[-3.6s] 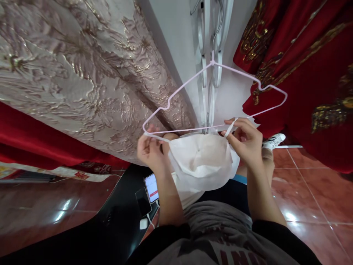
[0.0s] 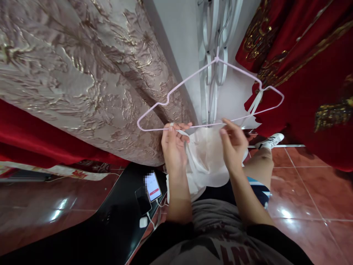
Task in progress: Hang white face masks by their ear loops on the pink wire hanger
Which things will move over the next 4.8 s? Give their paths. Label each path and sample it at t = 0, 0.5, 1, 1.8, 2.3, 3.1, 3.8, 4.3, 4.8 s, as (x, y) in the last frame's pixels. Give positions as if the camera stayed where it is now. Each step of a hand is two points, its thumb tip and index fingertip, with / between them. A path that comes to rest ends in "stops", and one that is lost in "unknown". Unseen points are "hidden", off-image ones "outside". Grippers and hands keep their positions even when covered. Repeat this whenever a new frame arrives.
pink wire hanger: (214, 97) (213, 97) (212, 99) (215, 97) (225, 96) (221, 97) (225, 95) (216, 97) (215, 98)
white fabric piece with loops: (208, 158) (211, 157) (212, 158) (222, 155) (205, 159) (202, 164) (211, 161) (222, 157) (214, 158)
left hand: (171, 124)/(178, 130) (171, 123)/(177, 129) (167, 122)/(173, 129) (170, 121)/(176, 130) (170, 128)/(171, 125) (169, 102)/(173, 112) (174, 124)/(176, 130) (163, 126)/(165, 132) (166, 125)/(167, 131)
right hand: (225, 130)/(227, 122) (238, 128)/(238, 125) (241, 117)/(240, 109) (298, 112)/(301, 109) (223, 133)/(225, 122) (219, 137)/(221, 123) (235, 132)/(238, 120) (264, 101)/(273, 96) (225, 137)/(223, 125)

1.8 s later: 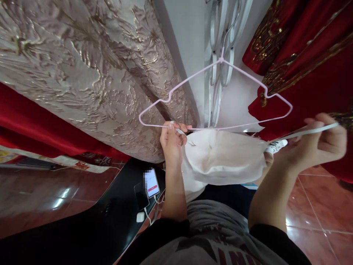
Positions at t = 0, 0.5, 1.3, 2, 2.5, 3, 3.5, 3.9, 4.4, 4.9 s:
pink wire hanger: (218, 99) (228, 98) (224, 99) (228, 97) (219, 99) (218, 99) (222, 99) (220, 100) (216, 98) (216, 98)
white fabric piece with loops: (222, 158) (204, 160) (200, 165) (210, 163) (221, 159) (213, 160) (211, 163) (201, 160) (210, 159) (211, 158)
left hand: (171, 120)/(177, 129) (171, 127)/(173, 124) (172, 101)/(175, 111) (176, 123)/(177, 129) (165, 124)/(166, 130) (167, 124)/(169, 129) (174, 136)/(182, 137) (162, 123)/(162, 118) (168, 120)/(177, 133) (168, 121)/(176, 133)
right hand: (303, 118)/(306, 116) (224, 135)/(227, 124) (220, 138)/(222, 124) (236, 134)/(240, 123) (268, 105)/(278, 100) (226, 139)/(225, 127) (227, 126)/(228, 132) (224, 128)/(224, 133) (249, 131)/(246, 128) (249, 124)/(242, 129)

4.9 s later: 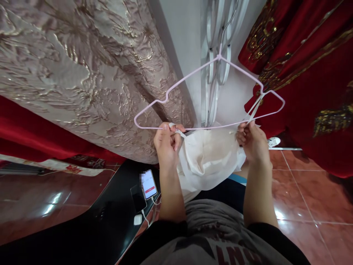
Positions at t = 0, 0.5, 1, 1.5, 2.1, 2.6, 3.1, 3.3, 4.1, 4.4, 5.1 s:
pink wire hanger: (214, 97) (217, 97) (220, 96) (225, 97) (225, 98) (221, 96) (217, 96) (218, 98) (217, 98) (217, 98) (215, 96)
white fabric piece with loops: (210, 158) (214, 154) (209, 164) (195, 163) (202, 163) (214, 158) (215, 156) (210, 159) (207, 164) (196, 158) (209, 156)
left hand: (165, 120)/(173, 133) (166, 119)/(172, 134) (173, 126)/(176, 129) unknown
right hand: (247, 123)/(240, 129) (285, 95)/(302, 80) (232, 128)/(233, 123) (234, 126)/(234, 120) (232, 125)/(232, 118) (263, 121)/(280, 109) (261, 99)/(267, 95) (264, 111)/(272, 103) (218, 127)/(218, 130) (215, 128)/(216, 132) (241, 128)/(241, 127)

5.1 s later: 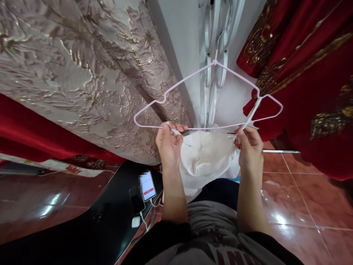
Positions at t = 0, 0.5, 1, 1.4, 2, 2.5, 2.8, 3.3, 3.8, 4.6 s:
pink wire hanger: (212, 99) (212, 101) (212, 100) (212, 101) (217, 101) (217, 102) (215, 100) (215, 101) (213, 102) (220, 101)
white fabric piece with loops: (206, 158) (207, 160) (214, 157) (206, 162) (194, 165) (203, 165) (204, 163) (220, 159) (209, 162) (201, 159)
left hand: (168, 121)/(173, 130) (166, 120)/(171, 131) (167, 120)/(170, 132) (172, 123)/(177, 130) (154, 117)/(151, 110) (152, 108)/(158, 117) (168, 123)/(172, 129) (162, 122)/(168, 132) (162, 121)/(169, 131) (134, 121)/(130, 112)
right hand: (239, 131)/(238, 130) (239, 137)/(235, 138) (273, 109)/(304, 92) (220, 133)/(222, 122) (221, 135)/(229, 119) (221, 135)/(227, 121) (224, 136)/(234, 122) (266, 110)/(279, 101) (225, 135)/(225, 124) (219, 127)/(218, 131)

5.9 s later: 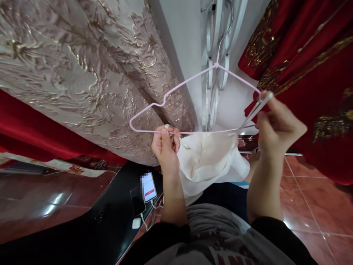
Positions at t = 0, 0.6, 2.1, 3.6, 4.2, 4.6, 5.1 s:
white fabric piece with loops: (208, 160) (206, 165) (223, 159) (204, 161) (195, 160) (207, 160) (209, 161)
left hand: (165, 126)/(173, 131) (173, 128)/(173, 127) (157, 123)/(163, 124) (189, 133)/(192, 132) (150, 125)/(150, 122) (174, 123)/(184, 133) (173, 125)/(182, 134)
right hand: (258, 112)/(262, 96) (226, 131)/(226, 125) (267, 122)/(287, 110) (209, 139)/(216, 126) (208, 143)/(212, 127) (235, 139)/(249, 125) (237, 133)/(241, 134)

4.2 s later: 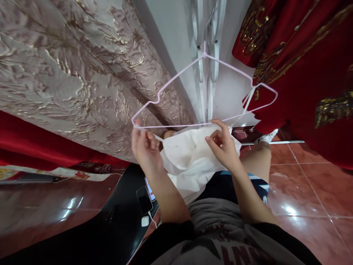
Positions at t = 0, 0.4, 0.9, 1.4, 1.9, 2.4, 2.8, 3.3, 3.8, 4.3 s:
pink wire hanger: (205, 94) (204, 94) (203, 95) (203, 95) (201, 97) (204, 97) (206, 96) (212, 96) (217, 95) (216, 94)
white fabric piece with loops: (194, 158) (205, 156) (207, 157) (205, 157) (208, 157) (215, 154) (219, 156) (198, 160) (194, 162) (193, 161)
left hand: (145, 126)/(144, 122) (167, 122)/(180, 130) (167, 124)/(178, 132) (166, 125)/(179, 133) (162, 124)/(173, 134) (164, 124)/(175, 134) (168, 125)/(179, 134) (157, 135)/(152, 125) (136, 128)/(135, 119) (135, 124)/(129, 118)
right hand: (206, 139)/(209, 122) (233, 132)/(247, 116) (235, 125)/(239, 126) (239, 125)/(237, 124) (248, 127)/(247, 122) unknown

